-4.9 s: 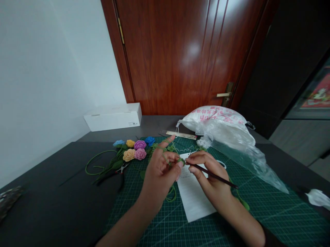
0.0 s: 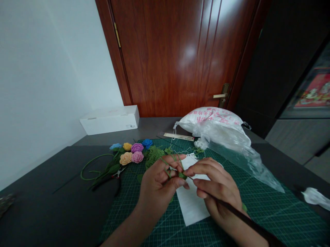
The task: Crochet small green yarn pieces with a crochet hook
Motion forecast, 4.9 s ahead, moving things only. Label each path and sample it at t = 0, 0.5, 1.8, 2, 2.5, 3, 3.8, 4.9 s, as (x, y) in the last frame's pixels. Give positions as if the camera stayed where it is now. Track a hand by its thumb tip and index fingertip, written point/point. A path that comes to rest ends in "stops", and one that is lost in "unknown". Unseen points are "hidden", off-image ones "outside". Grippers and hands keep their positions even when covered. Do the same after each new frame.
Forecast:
dark-handled crochet hook: (227, 205) (210, 215) (219, 188) (206, 220) (218, 167) (214, 168) (231, 177) (202, 221)
left hand: (188, 181)/(185, 164) (192, 183)/(182, 155) (188, 175)/(180, 148) (188, 178)/(179, 152) (186, 181)/(186, 154) (191, 179)/(186, 154) (188, 179)/(187, 161) (186, 173)/(180, 154)
right hand: (197, 192)/(191, 189) (192, 185)/(189, 187) (191, 176)/(194, 182) (191, 178)/(189, 185) (213, 166)/(208, 171) (201, 169)/(197, 171) (210, 177)/(204, 176) (192, 182)/(187, 187)

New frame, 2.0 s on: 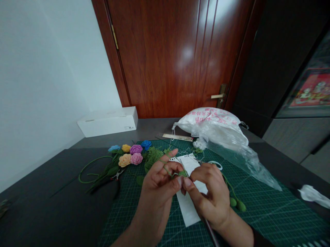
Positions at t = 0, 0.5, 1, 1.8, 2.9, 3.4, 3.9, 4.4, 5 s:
dark-handled crochet hook: (205, 220) (216, 167) (213, 168) (229, 177) (201, 221) (220, 166) (215, 207) (208, 201) (223, 151)
small green crochet piece with working yarn: (183, 175) (183, 180) (186, 177) (183, 176) (185, 175) (181, 174) (183, 175) (181, 173) (193, 134)
left hand: (187, 178)/(178, 153) (185, 182)/(185, 155) (191, 180)/(185, 155) (187, 180)/(186, 162) (185, 174)/(179, 155) (185, 174)/(183, 156) (187, 176)/(179, 153) (188, 176)/(179, 150) (201, 138)/(189, 109)
right hand: (190, 178)/(189, 185) (212, 167)/(207, 171) (200, 170)/(195, 171) (208, 177)/(203, 176) (192, 183)/(186, 187) (206, 164)/(201, 170) (189, 176)/(190, 184) (188, 177)/(184, 182) (196, 140)/(193, 140)

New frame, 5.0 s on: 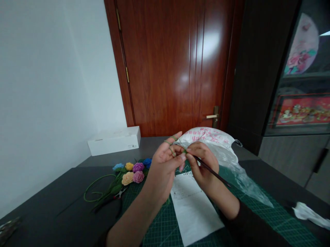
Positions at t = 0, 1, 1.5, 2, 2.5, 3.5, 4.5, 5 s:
dark-handled crochet hook: (205, 165) (202, 126) (207, 126) (205, 125) (200, 125) (206, 125) (215, 151) (208, 150)
small green crochet piece with working yarn: (185, 152) (181, 142) (182, 139) (181, 138) (181, 139) (180, 140) (180, 141) (183, 141)
left hand: (189, 155)/(182, 134) (181, 142)/(187, 123) (186, 140)/(185, 125) (184, 138)/(185, 126) (185, 139)/(180, 121) (182, 143)/(183, 130) (184, 142)/(183, 130) (187, 144)/(186, 129)
right hand: (187, 157)/(185, 157) (203, 124)/(198, 130) (196, 128)/(191, 131) (203, 125)/(198, 129) (198, 124)/(191, 130) (198, 127)/(196, 129) (195, 148)/(193, 139) (192, 145)/(191, 144)

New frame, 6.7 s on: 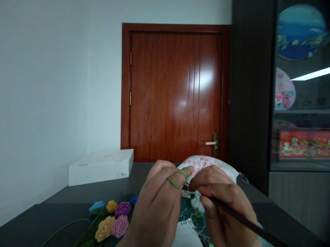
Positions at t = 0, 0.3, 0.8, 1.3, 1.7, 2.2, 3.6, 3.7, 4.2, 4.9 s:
dark-handled crochet hook: (235, 214) (196, 195) (195, 194) (226, 212) (214, 213) (231, 207) (228, 187) (228, 178) (216, 169) (222, 169)
small green crochet piece with working yarn: (185, 180) (184, 180) (181, 178) (180, 180) (185, 184) (183, 179) (192, 189) (190, 189) (191, 191) (186, 185)
left hand: (179, 181)/(192, 185) (179, 177)/(190, 183) (178, 179)/(187, 175) (180, 184)/(188, 175) (189, 188)/(184, 160) (188, 180)/(179, 154) (193, 192)/(192, 167) (192, 192)/(191, 167) (192, 188)/(191, 177) (191, 184)/(176, 153)
right hand: (201, 196)/(198, 197) (194, 199)/(188, 203) (196, 193)/(193, 204) (198, 195)/(200, 198) (192, 191)/(194, 202) (201, 186)/(199, 188) (212, 183)/(209, 185) (218, 177)/(213, 181) (219, 164)/(211, 178) (216, 170)/(209, 175)

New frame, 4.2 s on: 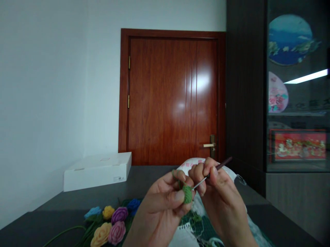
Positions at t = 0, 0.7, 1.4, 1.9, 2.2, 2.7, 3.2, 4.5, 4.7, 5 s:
dark-handled crochet hook: (211, 172) (217, 171) (220, 230) (221, 205) (214, 218) (227, 210) (196, 173) (198, 175) (196, 176) (195, 177)
small green crochet piece with working yarn: (187, 194) (183, 189) (180, 187) (181, 188) (183, 190) (177, 182) (181, 191) (179, 184) stops
left hand: (188, 191)/(187, 180) (188, 187)/(173, 156) (183, 189)/(179, 166) (181, 188)/(177, 163) (185, 190)/(173, 159) (179, 181)/(161, 146) (185, 191)/(173, 152) (187, 189)/(178, 157) stops
right hand: (213, 166)/(207, 181) (211, 173)/(204, 178) (191, 195)/(188, 196) (194, 196)/(197, 199) (191, 203)/(192, 211) (197, 194)/(194, 194) (195, 167)/(191, 179) (190, 171)/(191, 183) (188, 172)/(189, 180) (187, 174)/(187, 181)

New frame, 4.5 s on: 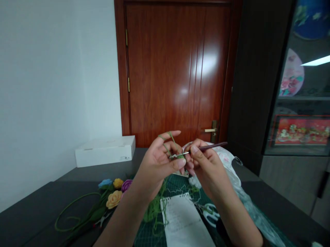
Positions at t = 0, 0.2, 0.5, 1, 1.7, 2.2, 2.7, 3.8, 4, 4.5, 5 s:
dark-handled crochet hook: (199, 150) (197, 151) (196, 152) (198, 151) (198, 151) (203, 155) (221, 162) (227, 146) (229, 146) (228, 146) (247, 181)
small green crochet piece with working yarn: (180, 157) (182, 157) (181, 156) (181, 161) (181, 160) (178, 157) (190, 165) (186, 162) (186, 161) (188, 164) (185, 159)
left hand: (188, 160)/(180, 134) (186, 159)/(180, 135) (186, 160)/(181, 136) (184, 163)/(181, 137) (187, 164)/(175, 131) (189, 160)/(164, 120) (194, 163)/(182, 135) (192, 162)/(183, 136) (191, 162)/(182, 136) (193, 165)/(186, 136) (191, 160)/(183, 136)
right hand: (192, 145)/(191, 156) (189, 147)/(190, 154) (189, 148)/(188, 155) (190, 149)/(189, 155) (191, 147)/(191, 154) (188, 152)/(191, 157) (203, 160)/(202, 162) (222, 147)/(214, 151) (225, 147)/(215, 151) (224, 147)/(214, 151) (209, 173)/(202, 168)

